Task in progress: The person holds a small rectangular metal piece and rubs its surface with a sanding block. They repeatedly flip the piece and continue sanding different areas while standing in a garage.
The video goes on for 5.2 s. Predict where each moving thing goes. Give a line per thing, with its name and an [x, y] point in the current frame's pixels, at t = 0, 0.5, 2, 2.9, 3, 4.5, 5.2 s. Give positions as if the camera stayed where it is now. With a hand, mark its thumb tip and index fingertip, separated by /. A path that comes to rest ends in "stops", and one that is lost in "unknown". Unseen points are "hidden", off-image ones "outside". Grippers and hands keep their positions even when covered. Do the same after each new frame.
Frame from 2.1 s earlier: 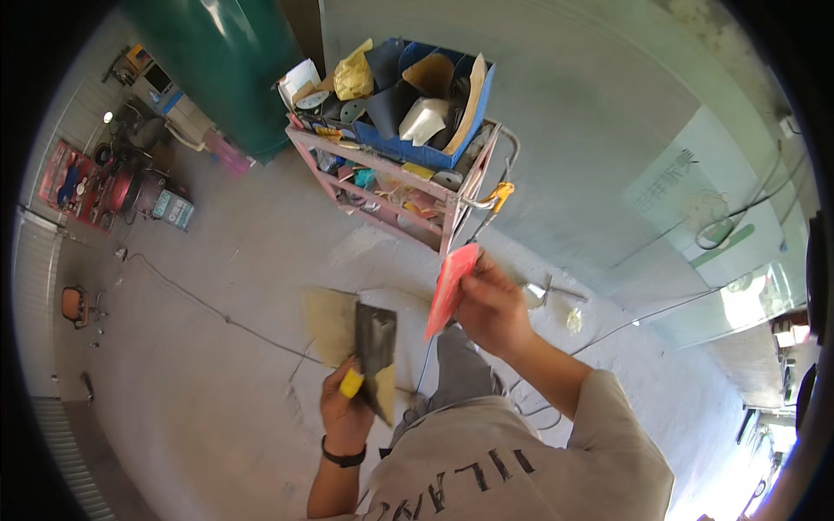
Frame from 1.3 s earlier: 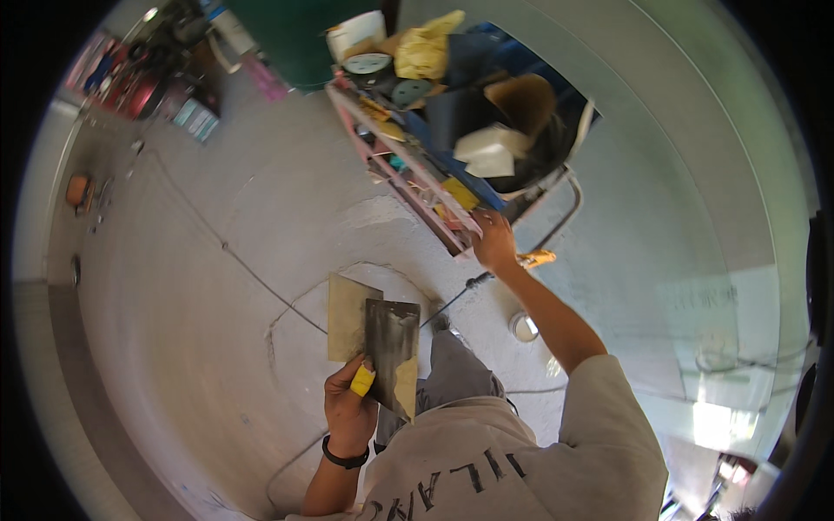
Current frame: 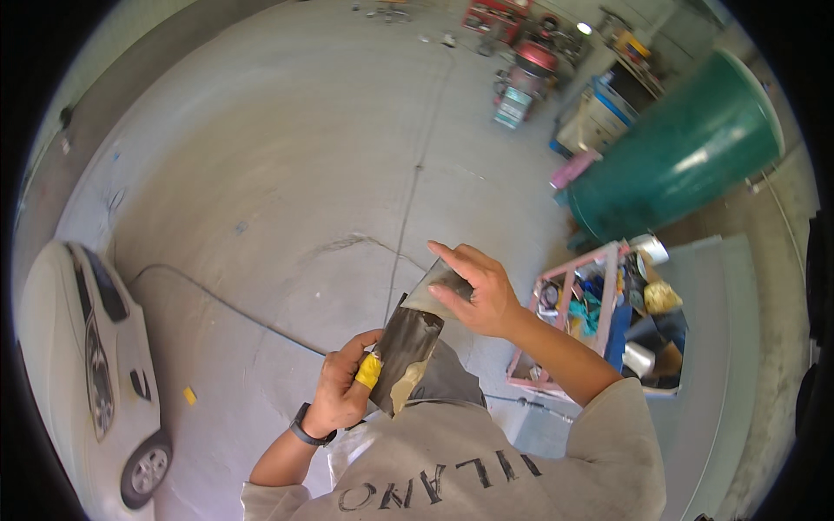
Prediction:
dark steel putty blade: [405, 356] [301, 294] [119, 140] [101, 118] [96, 120] [65, 133] [67, 136]
beige-stained scraper blade: [437, 289] [317, 255] [153, 105] [98, 117] [95, 118] hidden [71, 125]
left hand: [372, 362]/[384, 335] [281, 301]/[285, 277] [113, 145]/[120, 140] [97, 127]/[99, 123] [93, 129]/[95, 124] [62, 138]/[64, 136] [64, 139]/[65, 139]
right hand: [440, 291]/[437, 247] [314, 253]/[310, 226] [151, 99]/[153, 97] [101, 119]/[94, 119] [97, 121]/[92, 121] [66, 127]/[67, 127] [71, 126]/[71, 123]

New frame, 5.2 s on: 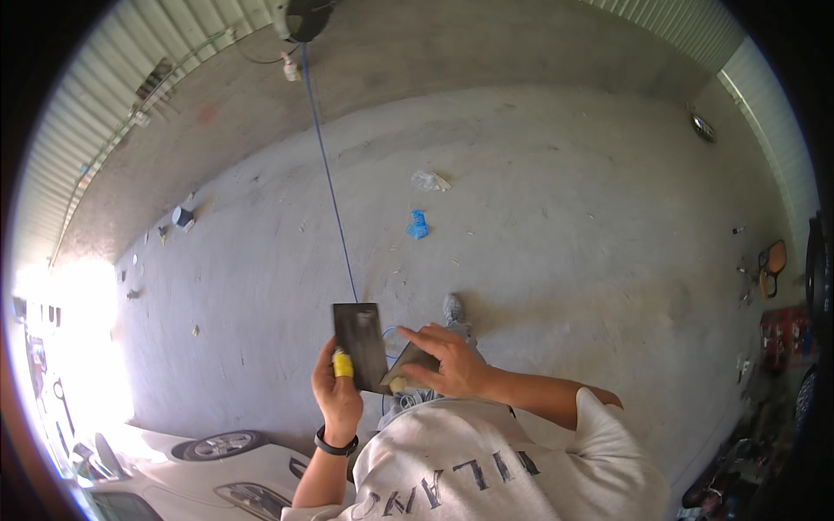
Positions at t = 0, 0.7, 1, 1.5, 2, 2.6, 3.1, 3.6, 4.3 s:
dark steel putty blade: [361, 345] [298, 126] [293, 91] [295, 91] [318, 33] [509, 17] [514, 17] [405, 30] [440, 19]
beige-stained scraper blade: [410, 366] [450, 182] [403, 144] [408, 110] [445, 80] hidden hidden [484, 63] [449, 31]
left hand: [342, 364]/[341, 336] [300, 150]/[299, 138] [295, 99]/[302, 89] [289, 102]/[299, 94] [328, 40]/[330, 37] [490, 12]/[501, 19] [488, 16]/[495, 18] [385, 25]/[386, 28] [424, 34]/[426, 19]
right hand: [407, 363]/[401, 323] [455, 202]/[454, 186] [419, 162]/[416, 147] [409, 116]/[408, 115] [444, 78]/[437, 77] [462, 95]/[457, 90] [466, 88]/[463, 84] [484, 74]/[479, 75] [462, 30]/[458, 23]

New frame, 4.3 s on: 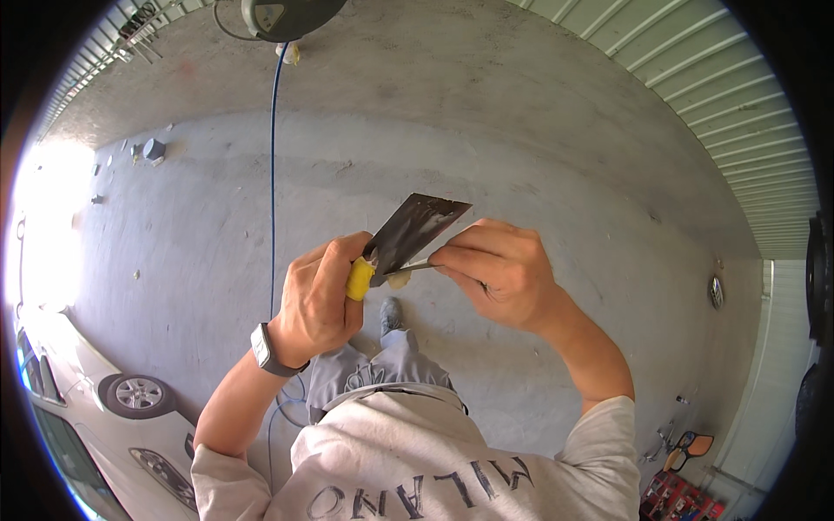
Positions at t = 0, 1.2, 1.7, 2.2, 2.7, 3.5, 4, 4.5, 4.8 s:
dark steel putty blade: [410, 234] [336, 331] [333, 341] [283, 424] [286, 495] [305, 489] [276, 472] [259, 445] [242, 460]
beige-stained scraper blade: [414, 268] [376, 335] [392, 376] [358, 407] [304, 489] [290, 434] [297, 427] [292, 406] [320, 467]
left hand: [354, 271]/[370, 241] [321, 351]/[324, 331] [312, 365]/[308, 344] [273, 440]/[265, 421] [281, 505]/[274, 495] [323, 513]/[281, 457] [263, 512]/[239, 426] [254, 481]/[222, 399] [246, 494]/[205, 426]
right hand: [447, 267]/[443, 260] [394, 373]/[375, 369] [385, 373]/[384, 361] [378, 414]/[356, 412] [288, 489]/[293, 477] [282, 437]/[277, 412] [296, 435]/[288, 409] [283, 415]/[278, 378] [322, 477]/[306, 451]

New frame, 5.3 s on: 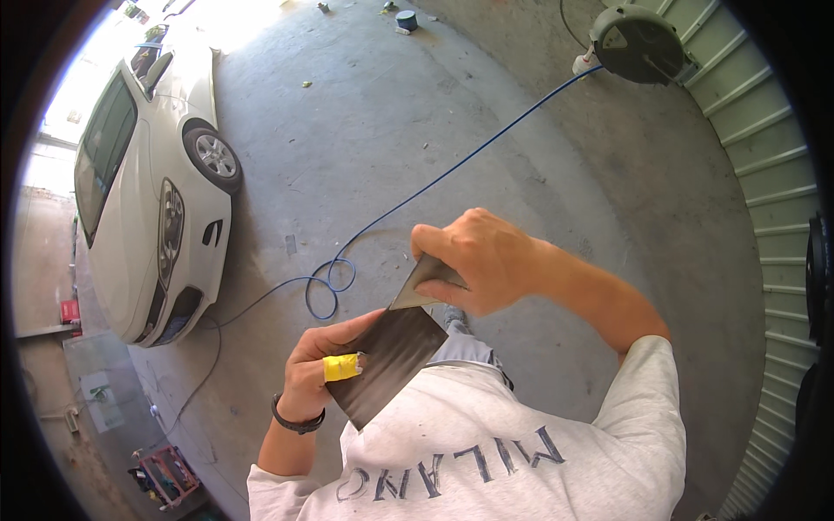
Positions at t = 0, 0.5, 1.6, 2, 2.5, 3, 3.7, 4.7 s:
dark steel putty blade: [388, 362] [383, 379] [379, 383] [383, 385] [338, 314] [338, 304] [339, 320] [281, 377]
beige-stained scraper blade: [426, 283] [457, 322] [385, 330] [383, 329] [420, 273] [395, 324] [386, 334] [323, 379]
left hand: [356, 368]/[380, 315] [335, 379]/[377, 330] [358, 325]/[387, 318] [367, 325]/[390, 315] [315, 301]/[321, 282] [320, 287]/[301, 275] [346, 313]/[319, 309] [281, 368]/[264, 363]
right hand: [432, 290]/[433, 259] [448, 338]/[443, 302] [382, 322]/[389, 286] [380, 324]/[385, 288] [428, 268]/[437, 218] [395, 340]/[380, 304] [390, 348]/[379, 324] [329, 390]/[312, 365]

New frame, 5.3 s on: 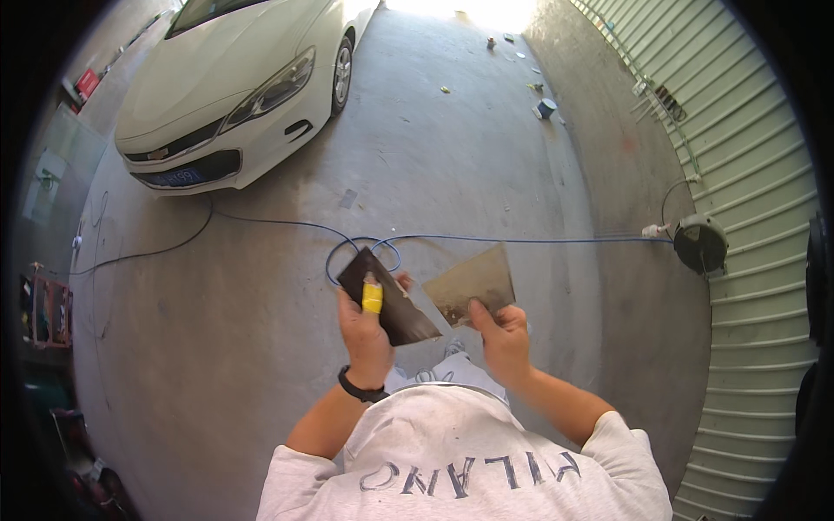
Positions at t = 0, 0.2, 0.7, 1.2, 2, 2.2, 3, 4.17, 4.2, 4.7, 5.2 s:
dark steel putty blade: [388, 301] [375, 301] [378, 314] [370, 323] [409, 361] [409, 350] [498, 340] [599, 321] [602, 320] [588, 323] [582, 320]
beige-stained scraper blade: [470, 285] [453, 308] [429, 340] [435, 355] [455, 367] [461, 370] [528, 352] [611, 286] [610, 290] [613, 302] [600, 347]
left hand: [372, 281]/[372, 267] [360, 284]/[356, 272] [379, 303]/[364, 279] [360, 306]/[359, 287] [402, 337]/[389, 325] [389, 331]/[386, 314] [490, 321]/[482, 304] [595, 296]/[587, 278] [600, 300]/[594, 282] [585, 297]/[578, 281] [586, 302]/[575, 278]
right hand: [472, 308]/[460, 315] [432, 327]/[429, 319] [432, 352]/[433, 352] [443, 364]/[435, 358] [454, 364]/[412, 334] [467, 330]/[422, 324] [544, 354]/[493, 304] [620, 286]/[580, 261] [624, 285]/[585, 258] [623, 299]/[597, 260] [605, 328]/[591, 325]

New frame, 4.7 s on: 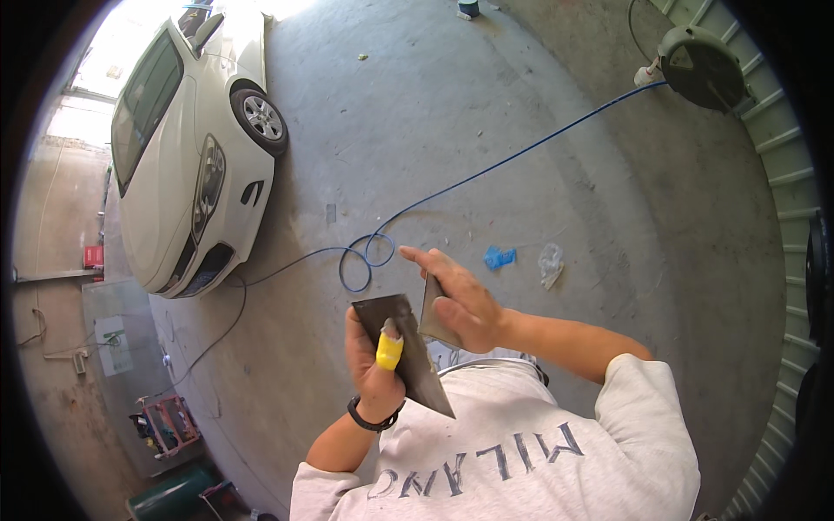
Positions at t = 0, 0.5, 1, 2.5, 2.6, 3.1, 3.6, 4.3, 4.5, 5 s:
dark steel putty blade: [404, 352] [382, 356] [410, 368] [415, 335] [422, 356] [410, 295] [403, 309] [450, 330] [419, 331] [440, 358]
beige-stained scraper blade: [438, 310] [450, 371] [466, 363] [462, 247] [434, 285] [419, 363] [457, 336] [468, 290] [478, 302] [488, 256]
left hand: [379, 325]/[377, 300] [375, 335]/[364, 302] [418, 360]/[410, 330] [400, 313]/[427, 282] [399, 311]/[422, 286] [402, 292]/[397, 266] [393, 294]/[385, 269] [437, 308]/[431, 277] [410, 313]/[404, 284] [434, 339]/[423, 290]
right hand: [427, 316]/[413, 245] [449, 345]/[440, 337] [459, 338]/[461, 332] [484, 226]/[460, 233] [447, 268]/[439, 262] [439, 383]/[424, 394] [481, 348]/[460, 348] [468, 273]/[467, 285] [461, 306]/[493, 290] [471, 269]/[507, 265]

